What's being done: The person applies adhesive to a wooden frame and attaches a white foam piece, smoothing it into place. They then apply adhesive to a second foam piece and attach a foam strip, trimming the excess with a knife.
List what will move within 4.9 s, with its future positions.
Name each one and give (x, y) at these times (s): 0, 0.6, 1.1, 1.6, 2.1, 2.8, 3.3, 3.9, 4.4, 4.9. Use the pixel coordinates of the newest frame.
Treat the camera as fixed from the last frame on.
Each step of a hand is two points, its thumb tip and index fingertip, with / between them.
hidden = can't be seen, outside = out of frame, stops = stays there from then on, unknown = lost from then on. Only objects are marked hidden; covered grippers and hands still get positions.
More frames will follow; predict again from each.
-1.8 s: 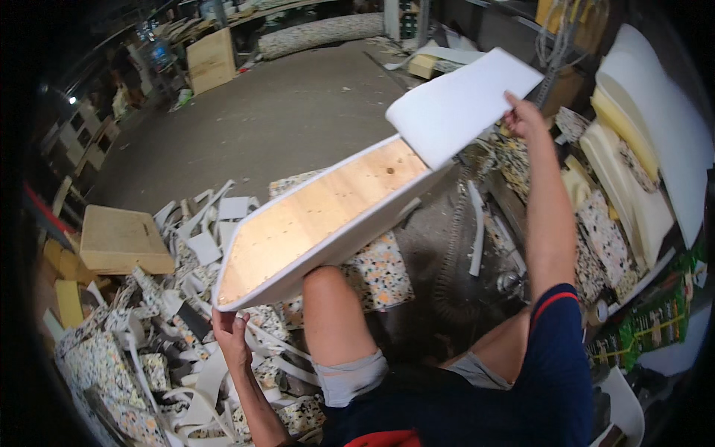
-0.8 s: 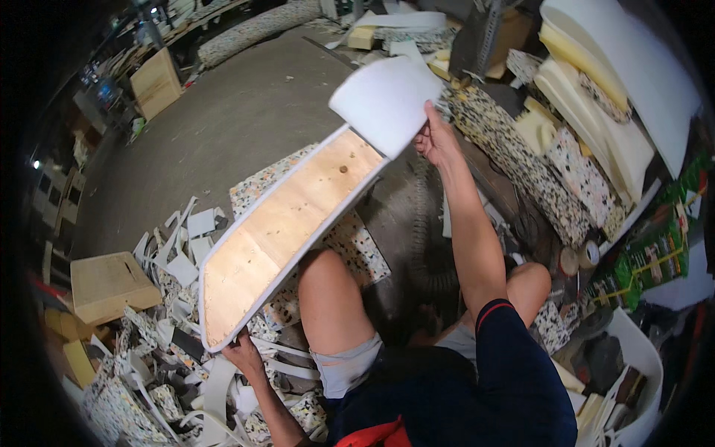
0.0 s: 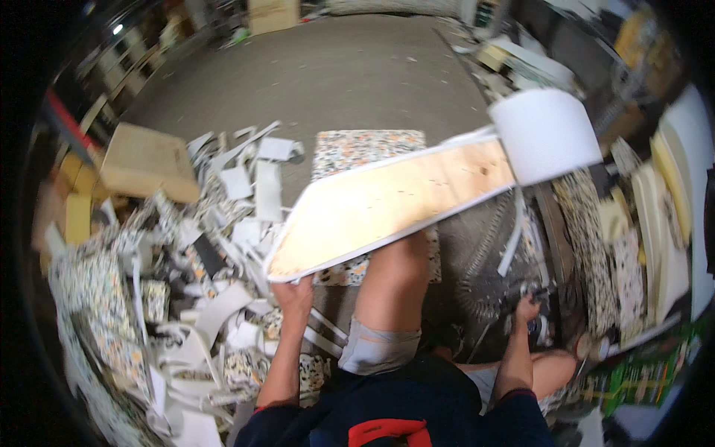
foam-sided wooden frame: (391, 207) (398, 206) (399, 214) (397, 215) (398, 214) (395, 216) (389, 200) (386, 204) (397, 197) (402, 189)
metal spray gun with coiled hose: (527, 295) (501, 292) (394, 289) (398, 287) (471, 260) (531, 240) (541, 248) (509, 275) (425, 314) (345, 329)
left hand: (307, 268)/(291, 253) (321, 269)/(292, 249) (326, 273)/(294, 254) (324, 274)/(294, 254) (318, 274)/(293, 255) (322, 276)/(293, 265) (321, 254)/(283, 249) (321, 257)/(286, 252) (325, 258)/(300, 252) (336, 258)/(295, 252)
right hand: (530, 290)/(536, 297) (522, 323)/(519, 290) (391, 308)/(395, 296) (401, 306)/(400, 299) (497, 242)/(480, 253) (551, 209)/(541, 238) (555, 221)/(553, 248) (531, 250)/(524, 277) (435, 326)/(424, 310) (339, 357)/(345, 333)

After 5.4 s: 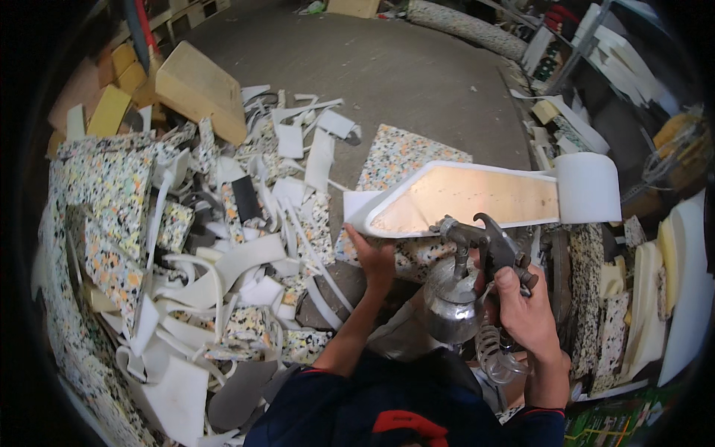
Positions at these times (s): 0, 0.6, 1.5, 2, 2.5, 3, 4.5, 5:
foam-sided wooden frame: (469, 197) (457, 194) (438, 190) (430, 195) (472, 201) stops
large white foam sheet: (588, 188) (588, 188) (588, 188) (588, 188) (588, 188) (610, 157) hidden hidden
metal spray gun with coiled hose: (464, 277) (528, 294) (547, 308) (533, 306) (541, 303) hidden (536, 298) (561, 265)
left hand: (391, 236)/(347, 223) (386, 231)/(345, 215) (361, 225)/(339, 211) (348, 237)/(331, 218) (417, 284)/(409, 269) (587, 187)/(533, 107) unknown
right hand: (493, 264)/(483, 285) (557, 297)/(539, 297) (570, 298)/(562, 299) (526, 304)/(535, 306) (544, 297)/(558, 309) (601, 168)/(592, 164) (543, 305)/(542, 307) (565, 269)/(564, 268)

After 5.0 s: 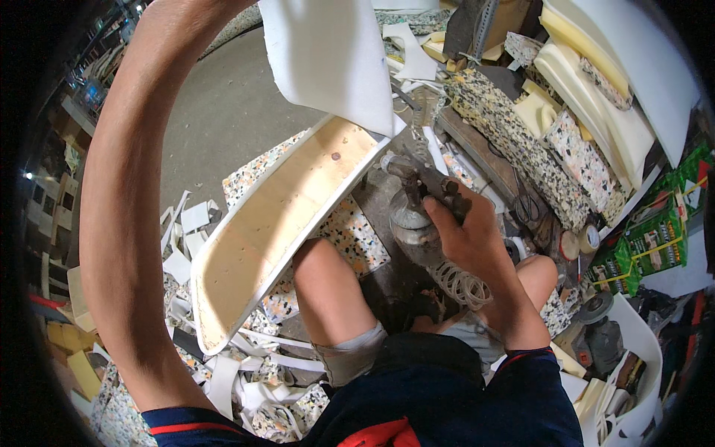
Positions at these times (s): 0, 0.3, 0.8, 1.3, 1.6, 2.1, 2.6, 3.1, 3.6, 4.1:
large white foam sheet: hidden hidden (315, 56) (324, 56) (309, 62) (285, 145) (265, 186) (273, 197) (207, 188) (243, 221)
metal spray gun with coiled hose: (419, 201) (417, 203) (464, 208) (429, 189) (443, 218) (484, 205) (490, 226) (491, 226) hidden hidden
right hand: (425, 204)/(431, 194) (426, 195)/(433, 198) (476, 199)/(477, 206) (432, 193)/(436, 181) (458, 210)/(454, 211) (490, 207)/(498, 200) (484, 231)/(501, 228) (467, 230)/(472, 231) (414, 81)/(404, 85) (308, 115)/(316, 87)

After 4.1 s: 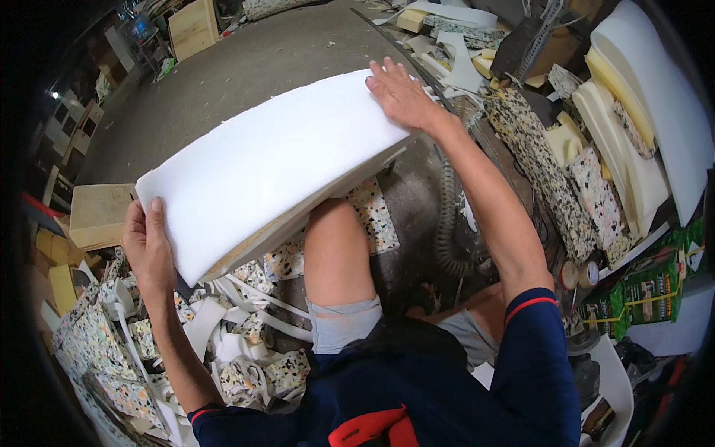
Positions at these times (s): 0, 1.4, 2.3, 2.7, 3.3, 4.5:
large white foam sheet: (279, 162) (276, 180) (270, 180) (269, 178) (271, 179) (303, 152)
left hand: (155, 202)/(161, 202) (181, 218)/(180, 217) (183, 221)/(183, 227) (186, 216)/(191, 223) (190, 214)/(196, 222) (183, 218)/(192, 217)
right hand: (366, 84)/(376, 64) (266, 187)/(252, 140) (234, 233)/(210, 195) (230, 238)/(209, 198) (225, 252)/(199, 216) (210, 279)/(204, 210)

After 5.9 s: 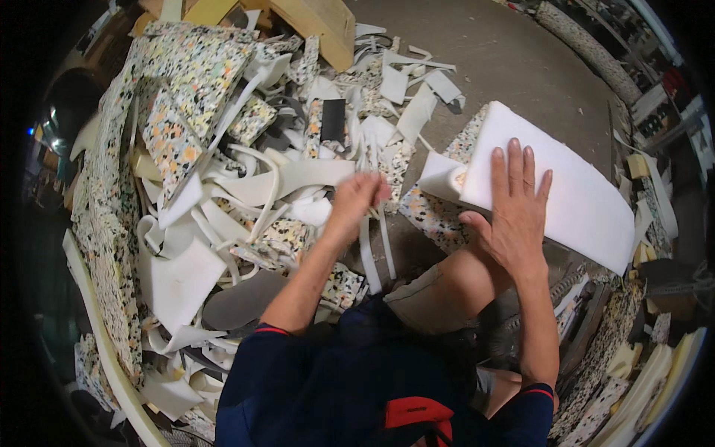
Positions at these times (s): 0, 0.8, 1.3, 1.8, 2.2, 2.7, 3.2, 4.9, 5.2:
foam-sided wooden frame: (525, 196) (525, 196) (525, 196) (528, 203) (519, 168) (534, 145) (561, 159) (559, 180) (560, 179)
large white foam sheet: (545, 188) (544, 186) (544, 186) (550, 198) (550, 151) (567, 126) (598, 136) (617, 173) (618, 173)
metal spray gun with coiled hose: (536, 364) (536, 364) (536, 364) (536, 364) (536, 364) (536, 364) (532, 363) (634, 300) (628, 310)
wide white foam strip: (299, 175) (299, 175) (319, 172) (324, 178) stops
left hand: (376, 178)/(383, 190) (370, 198)/(366, 193) (322, 184)/(315, 169) (430, 205)/(432, 173) (418, 154)/(412, 138) (468, 152)/(462, 139) (549, 180)/(542, 151) (560, 210)/(566, 173) (558, 211)/(564, 174)
right hand: (465, 210)/(504, 150) (443, 410)/(388, 348) (433, 270)/(430, 250) (585, 297)/(569, 285) (583, 228)/(562, 214) (577, 198)/(560, 191) (523, 359)/(524, 378) (639, 322)/(629, 312) (635, 326)/(624, 315)

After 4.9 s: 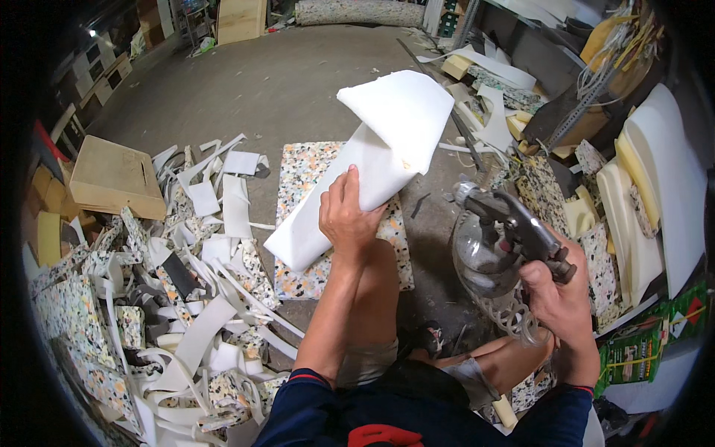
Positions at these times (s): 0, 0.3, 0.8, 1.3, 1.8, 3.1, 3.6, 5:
foam-sided wooden frame: (363, 168) (363, 166) (361, 169) (363, 172) (362, 168) (327, 200) stops
large white foam sheet: (402, 114) (403, 113) (401, 119) (343, 136) (348, 138) (336, 158) stops
metal spray gun with coiled hose: (497, 240) (498, 256) (505, 266) (516, 251) (506, 286) hidden hidden hidden
wide white foam strip: (203, 331) (203, 331) (203, 331) (203, 331) (203, 331) (223, 335) (228, 336) (199, 348)
left hand: (380, 195)/(353, 165) (379, 197)/(352, 167) (368, 207)/(344, 176) (307, 222)/(288, 218) (301, 234)/(282, 233) (220, 335)/(212, 333) (212, 349)/(207, 345) (226, 260)/(207, 265)
right hand: (521, 262)/(511, 240) (520, 266)/(508, 246) (529, 278)/(523, 261) (512, 260)/(518, 254) (494, 287)/(507, 292) (376, 285)/(368, 277) (244, 335)/(244, 316) (290, 350)/(286, 339)

